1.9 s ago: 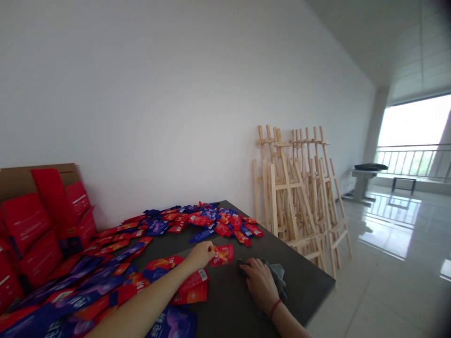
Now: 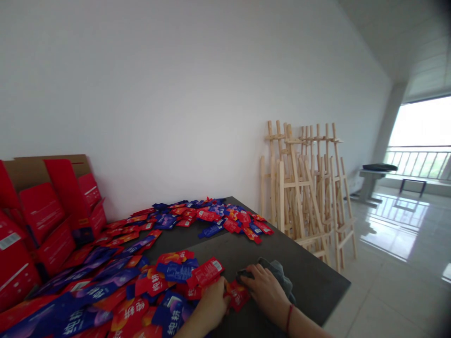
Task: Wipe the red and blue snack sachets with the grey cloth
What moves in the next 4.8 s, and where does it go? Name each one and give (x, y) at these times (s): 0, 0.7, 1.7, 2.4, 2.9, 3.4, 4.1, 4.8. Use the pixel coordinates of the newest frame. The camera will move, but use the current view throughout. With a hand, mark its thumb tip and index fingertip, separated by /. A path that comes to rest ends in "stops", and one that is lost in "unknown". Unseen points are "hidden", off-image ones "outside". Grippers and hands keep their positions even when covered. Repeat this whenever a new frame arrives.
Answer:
grey cloth: (280, 279) (274, 282) (290, 285) (277, 286) (286, 300) (294, 298) (289, 277) (289, 274)
red snack sachet: (238, 295) (240, 283) (245, 287) (244, 283) (244, 297) (247, 296) (243, 288) (223, 290)
left hand: (227, 301)/(232, 294) (230, 296)/(237, 293) (227, 299)/(234, 292) (232, 298)/(234, 293) (227, 317)/(234, 322) (230, 322)/(232, 327) (221, 296)/(227, 296) (216, 222)/(215, 216)
right hand: (251, 286)/(240, 281) (244, 306)/(237, 303) (265, 276)/(259, 273) (244, 299)/(237, 294) (259, 279)/(251, 277) (269, 281)/(261, 277) (266, 279)/(257, 275) (266, 285)/(253, 272)

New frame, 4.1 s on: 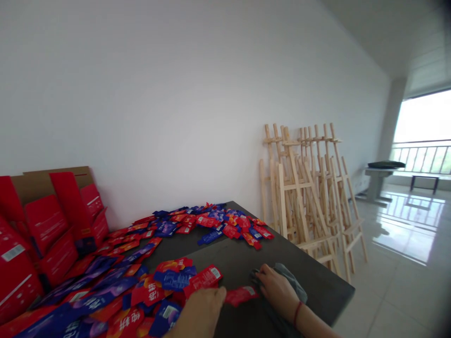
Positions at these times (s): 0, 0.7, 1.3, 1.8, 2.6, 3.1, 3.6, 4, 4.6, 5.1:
grey cloth: (289, 284) (289, 279) (289, 280) (290, 316) (280, 293) (276, 299) (282, 295) (275, 292) (290, 308) (283, 304)
red snack sachet: (240, 296) (219, 298) (200, 301) stops
red snack sachet: hidden hidden (229, 238) (246, 306) (239, 305) (240, 297) (238, 303) (235, 308) (242, 293) (244, 302)
left hand: (217, 304)/(224, 304) (215, 227)/(214, 221) (220, 234)/(224, 234) (232, 305)/(226, 306) (228, 321)/(229, 326) (226, 318)/(233, 324) (230, 316)/(233, 321) (229, 315)/(233, 320) (231, 323)/(239, 325) outside
right hand: (265, 286)/(256, 281) (266, 292)/(253, 279) (260, 285)/(253, 273) (256, 303)/(256, 301) (253, 294)/(243, 286) (244, 329)/(239, 332) (252, 294)/(246, 292) (246, 298)/(237, 293) (274, 265)/(266, 260) (256, 283)/(250, 284)

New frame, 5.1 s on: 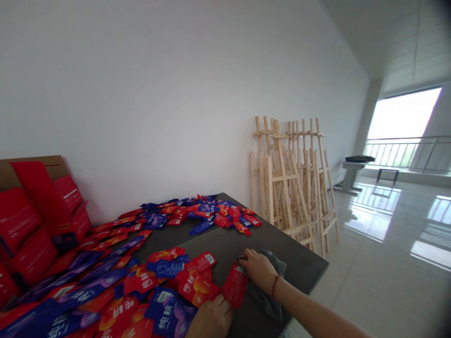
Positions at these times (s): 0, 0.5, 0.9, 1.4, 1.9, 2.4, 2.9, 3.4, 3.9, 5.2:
grey cloth: (270, 282) (270, 278) (277, 273) (277, 262) (279, 260) (279, 261) (269, 287) (276, 280) (270, 284) (286, 300)
red snack sachet: (235, 284) (237, 278) (236, 279) (207, 264) stops
red snack sachet: hidden hidden hidden (222, 221) (222, 221) (221, 222) (240, 287) (244, 296) (235, 304) (246, 289)
left hand: (229, 320)/(229, 322) (227, 313)/(231, 315) (223, 295)/(227, 299) (178, 261)/(182, 270) (213, 217)/(211, 213) (217, 220)/(216, 219) (240, 277)/(240, 274) (234, 308)/(231, 290) (235, 298)/(240, 294) (230, 300)/(235, 292)
right hand: (246, 266)/(241, 267) (237, 306)/(233, 304) (255, 266)/(246, 263) (253, 261)/(245, 256) (254, 263)/(245, 257) (254, 261)/(245, 258) (255, 255)/(246, 249) (255, 277)/(245, 277) (240, 290)/(235, 290) (266, 276)/(260, 274)

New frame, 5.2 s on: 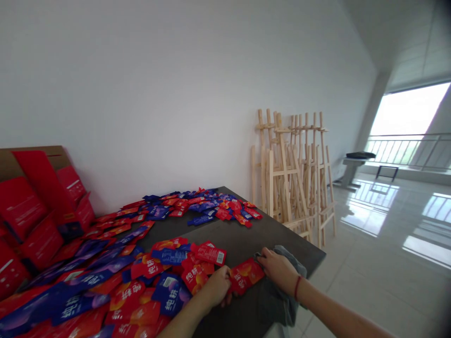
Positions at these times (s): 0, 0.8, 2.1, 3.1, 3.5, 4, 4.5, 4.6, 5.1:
grey cloth: (283, 286) (281, 275) (280, 277) (283, 260) (285, 259) (282, 265) (269, 271) (271, 270) (274, 267)
red snack sachet: (246, 276) (242, 277) (241, 278) (216, 255) stops
blue snack sachet: (201, 220) (201, 220) (201, 220) (201, 220) (204, 218) (226, 228) (229, 286) stops
left hand: (230, 286)/(235, 279) (232, 282)/(235, 277) (226, 284)/(225, 293) (187, 249)/(193, 255) (206, 225)/(204, 220) (216, 228)/(218, 229) (218, 293)/(226, 262) (218, 297)/(226, 263) (217, 300)/(225, 265)
right hand: (265, 265)/(259, 263) (253, 266)/(247, 261) (254, 267)/(249, 266) (259, 252)/(251, 249) (259, 251)/(251, 248) (258, 250)/(251, 246) (237, 281)/(229, 278) (237, 280)/(230, 276) (242, 276)/(235, 271)

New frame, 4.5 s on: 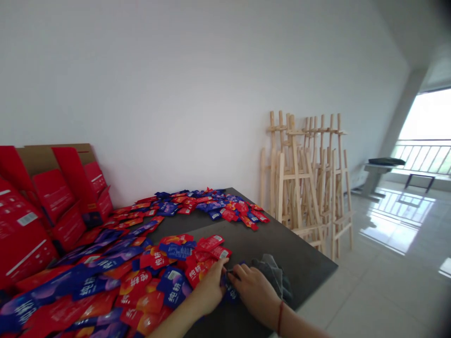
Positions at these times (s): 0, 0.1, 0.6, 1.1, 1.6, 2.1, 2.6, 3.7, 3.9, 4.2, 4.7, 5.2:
grey cloth: (273, 277) (276, 276) (280, 273) (284, 272) (274, 275) (279, 272) (278, 273) (281, 266) (280, 265) (283, 268) (285, 278) (283, 293)
blue snack sachet: (231, 287) (233, 287) (233, 287) (238, 285) (236, 279) (234, 286) (236, 286) (185, 272) stops
red snack sachet: hidden hidden hidden hidden hidden hidden (228, 214) (234, 215) (234, 215) (229, 225) (234, 258) (247, 302)
red snack sachet: hidden hidden hidden hidden hidden hidden hidden hidden hidden (235, 220) (231, 242) (231, 242)
left hand: (221, 293)/(230, 262) (220, 296)/(230, 263) (219, 299)/(229, 266) (220, 299)/(230, 266) (220, 300)/(230, 268) (219, 299)/(228, 266) (218, 301)/(227, 266) (236, 217)/(235, 212) (241, 218)/(236, 208) (242, 232)/(235, 219) (233, 257)/(236, 258) (228, 319)/(236, 317)
right hand: (240, 283)/(232, 278) (240, 282)/(234, 277) (245, 279)/(238, 273) (254, 265)/(245, 261) (243, 307)/(235, 302) (245, 274)/(238, 272) (249, 273)/(242, 269) (261, 273)/(249, 264) (262, 274)/(250, 265) (261, 271)/(250, 264) stops

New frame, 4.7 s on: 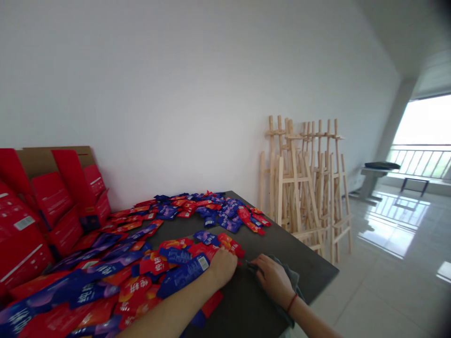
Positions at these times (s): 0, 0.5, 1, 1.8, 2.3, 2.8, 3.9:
grey cloth: (286, 282) (284, 297) (285, 281) (277, 287) (271, 295) (278, 287) (278, 285)
red snack sachet: (235, 262) (248, 307) (248, 313) (232, 293) (190, 270) hidden hidden
left hand: (234, 261)/(236, 262) (230, 325)/(237, 322) (235, 337)/(237, 335) (228, 302)/(227, 312) (181, 280)/(183, 277) (179, 296)/(186, 267) (206, 246)/(208, 237)
right hand: (261, 272)/(251, 267) (261, 274)/(250, 267) (258, 287)/(248, 285) (247, 274)/(243, 274) (263, 277)/(248, 268) (255, 280)/(242, 271) (257, 281)/(244, 272)

